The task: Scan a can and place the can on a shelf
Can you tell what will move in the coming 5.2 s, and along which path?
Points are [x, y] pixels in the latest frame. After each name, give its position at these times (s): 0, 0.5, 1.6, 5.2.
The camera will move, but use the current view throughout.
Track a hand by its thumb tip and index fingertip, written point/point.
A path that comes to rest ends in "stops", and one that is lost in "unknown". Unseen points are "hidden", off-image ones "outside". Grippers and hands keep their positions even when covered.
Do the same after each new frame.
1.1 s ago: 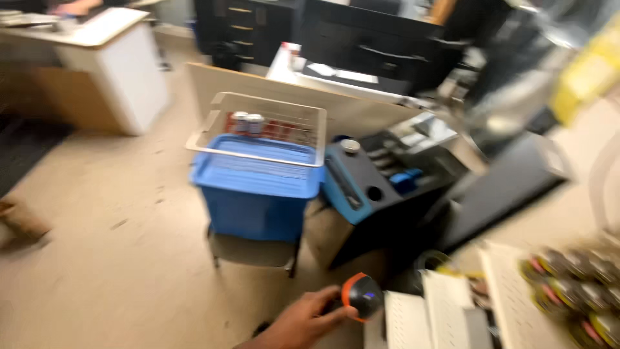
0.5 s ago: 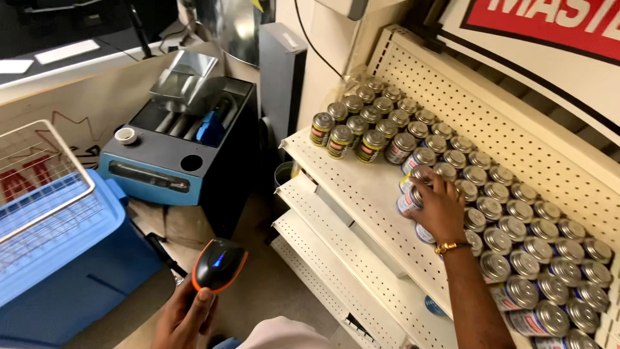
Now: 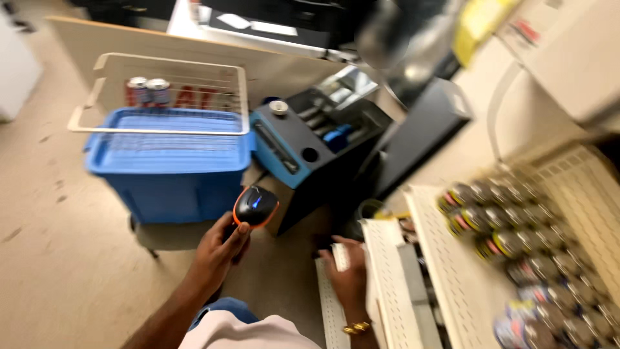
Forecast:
black and orange barcode scanner: [254, 207] [139, 122] [149, 119] [293, 187]
small can with white and blue label: [159, 92] [159, 92] [197, 113] hidden
left hand: [246, 226]/[246, 235] [145, 138]/[134, 130] [151, 132]/[145, 124] [280, 200]/[291, 183]
right hand: [327, 255]/[339, 241] [198, 145]/[202, 140] [200, 122]/[208, 113] [404, 245]/[420, 240]

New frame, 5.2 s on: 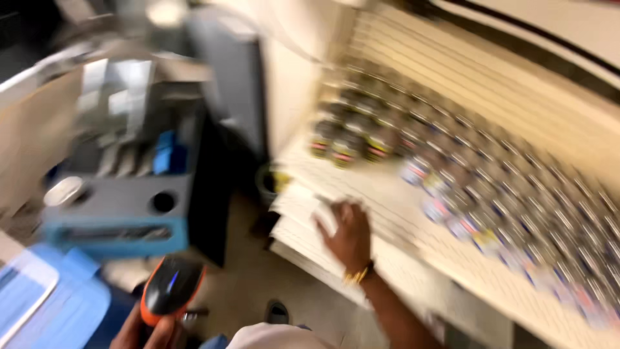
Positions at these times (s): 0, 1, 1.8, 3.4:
black and orange barcode scanner: [171, 288] outside outside [219, 286]
small can with white and blue label: outside outside outside [413, 204]
left hand: [172, 319]/[164, 285] outside outside [203, 312]/[214, 294]
right hand: [316, 216]/[322, 200] outside outside [407, 207]/[405, 182]

